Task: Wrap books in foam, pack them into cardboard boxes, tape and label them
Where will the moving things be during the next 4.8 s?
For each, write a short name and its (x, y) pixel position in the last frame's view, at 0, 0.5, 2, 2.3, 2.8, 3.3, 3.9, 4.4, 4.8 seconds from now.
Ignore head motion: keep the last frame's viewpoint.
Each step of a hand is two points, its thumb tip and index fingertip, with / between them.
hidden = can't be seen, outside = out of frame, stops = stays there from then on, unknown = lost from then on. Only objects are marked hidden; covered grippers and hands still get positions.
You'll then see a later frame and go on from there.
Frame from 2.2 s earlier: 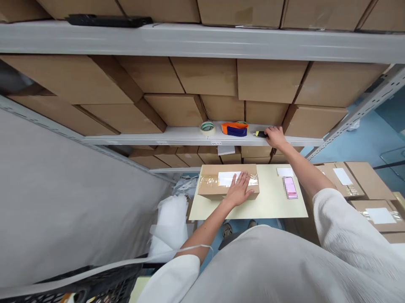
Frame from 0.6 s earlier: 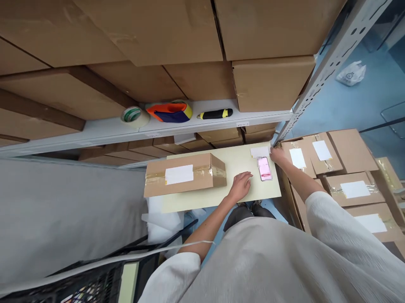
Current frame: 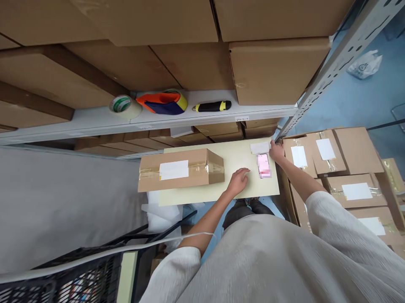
white adhesive label: (260, 147) (260, 145) (260, 147) (258, 145) (240, 138) (242, 151) (189, 148) (178, 162) (185, 163)
left hand: (245, 176)/(251, 171) (258, 150)/(259, 145) (255, 150)/(255, 145) (248, 149)/(248, 145) (234, 146)/(233, 139) (230, 151)/(228, 140) (171, 162)/(167, 151) (141, 172)/(142, 161) (146, 176)/(148, 167)
right hand: (271, 150)/(271, 143) (265, 147)/(265, 145) (267, 146)/(263, 143) (274, 145)/(270, 144) (282, 149)/(279, 145) (252, 157)/(252, 151) (202, 172)/(198, 156) (167, 173)/(172, 171) (172, 170)/(177, 165)

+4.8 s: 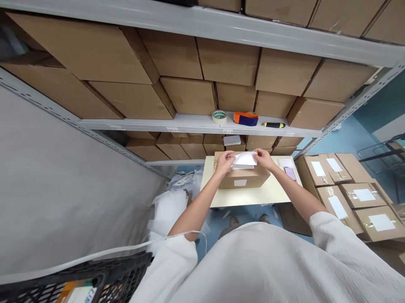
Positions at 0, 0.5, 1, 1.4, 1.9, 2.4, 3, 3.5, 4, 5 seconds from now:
taped cardboard box: (241, 169) (241, 169) (241, 169) (241, 169) (241, 169) (241, 169) (287, 165) (333, 167) (334, 166) (329, 162)
white adhesive label: (244, 159) (243, 161) (242, 163) (241, 163) (241, 164) (244, 164) (294, 158) (342, 155) hidden hidden
left hand: (234, 158)/(234, 153) (233, 163)/(232, 156) (230, 164)/(231, 157) (236, 167)/(241, 161) (238, 170)/(233, 158) (226, 169)/(218, 158) (275, 165)/(268, 149) (324, 161)/(314, 149) (323, 157)/(316, 153) (324, 166)/(315, 160)
right hand: (253, 155)/(252, 154) (252, 160)/(251, 154) (250, 162)/(250, 153) (244, 166)/(243, 161) (243, 172)/(248, 160) (263, 168)/(268, 159) (316, 167)/(323, 163) (371, 164)/(377, 161) (357, 166)/(365, 162) (359, 167)/(363, 165)

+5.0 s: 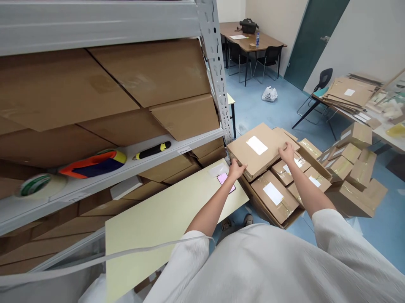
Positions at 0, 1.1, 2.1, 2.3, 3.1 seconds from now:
left hand: (248, 164)/(239, 160) (215, 180)/(213, 172) (123, 263)/(123, 252) (104, 296)/(102, 285) outside
right hand: (280, 148)/(285, 142) (240, 170)/(237, 165) (152, 226)/(150, 224) (134, 247)/(131, 247) outside

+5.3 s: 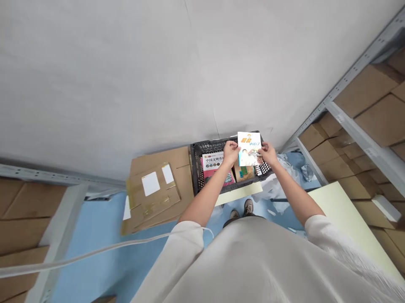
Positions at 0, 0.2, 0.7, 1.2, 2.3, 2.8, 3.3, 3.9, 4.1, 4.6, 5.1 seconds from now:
small book with cartoon cover: (249, 148) (265, 152) (322, 189) (334, 218) (335, 215) (343, 215) (322, 200) (341, 226) (342, 217) (328, 205) (326, 198)
left hand: (241, 148)/(235, 145) (255, 149)/(252, 146) (311, 190)/(314, 183) (327, 214)/(327, 210) (329, 218)/(332, 214) (343, 211)/(340, 214) (318, 201)/(318, 197) (334, 223)/(334, 221) (342, 212)/(338, 214) (318, 209)/(322, 210) (314, 204)/(321, 202)
right hand: (257, 150)/(260, 145) (273, 153)/(275, 148) (332, 196)/(336, 196) (339, 225)/(341, 224) (341, 222)/(339, 224) (353, 218)/(349, 219) (332, 215)/(328, 214) (347, 230)/(345, 232) (353, 222)/(345, 220) (326, 221)/(323, 214) (320, 215)/(321, 207)

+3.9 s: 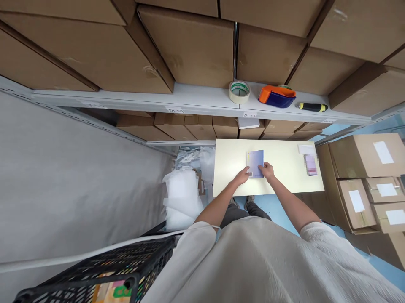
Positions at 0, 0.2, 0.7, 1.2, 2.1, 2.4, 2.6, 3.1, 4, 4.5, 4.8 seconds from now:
black and yellow utility knife: (312, 107) (312, 107) (312, 107) (312, 107) (312, 107) (312, 107) (312, 107) (309, 111) (301, 174) (303, 176) (304, 178)
small book with cartoon cover: (255, 164) (249, 161) (237, 163) (231, 159) (226, 153) stops
left hand: (251, 172)/(250, 167) (244, 161)/(246, 161) (235, 181)/(238, 174) (229, 181)/(232, 169) (229, 174)/(230, 163) (239, 174)/(241, 166) (253, 169)/(254, 161) (267, 175)/(266, 167) (266, 184)/(264, 180) (263, 182)/(262, 177) (256, 177)/(257, 172)
right hand: (258, 165)/(260, 166) (253, 161)/(251, 163) (247, 179)/(242, 173) (241, 181)/(237, 170) (238, 173)/(235, 163) (272, 155)/(269, 149) (304, 127)/(303, 119) (315, 118)/(313, 108) (300, 179)/(301, 177) (298, 159)/(295, 155) (291, 119)/(289, 109)

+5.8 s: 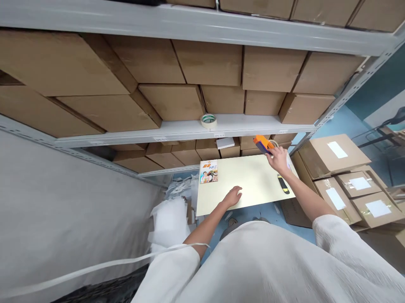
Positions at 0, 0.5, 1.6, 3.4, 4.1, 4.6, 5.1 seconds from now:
orange and blue tape dispenser: (264, 146) (275, 178) stops
white foam sheet: hidden hidden (168, 235) (165, 225) (165, 207) (223, 174) (239, 183)
left hand: (240, 194)/(243, 190) (249, 204)/(251, 200) (210, 219)/(211, 212) (184, 234)/(177, 235) (177, 209)/(171, 203) (221, 193)/(220, 184) (231, 197)/(228, 189)
right hand: (266, 154)/(266, 152) (273, 184)/(273, 185) (219, 193)/(219, 191) (175, 233)/(173, 234) (179, 197)/(175, 188) unknown

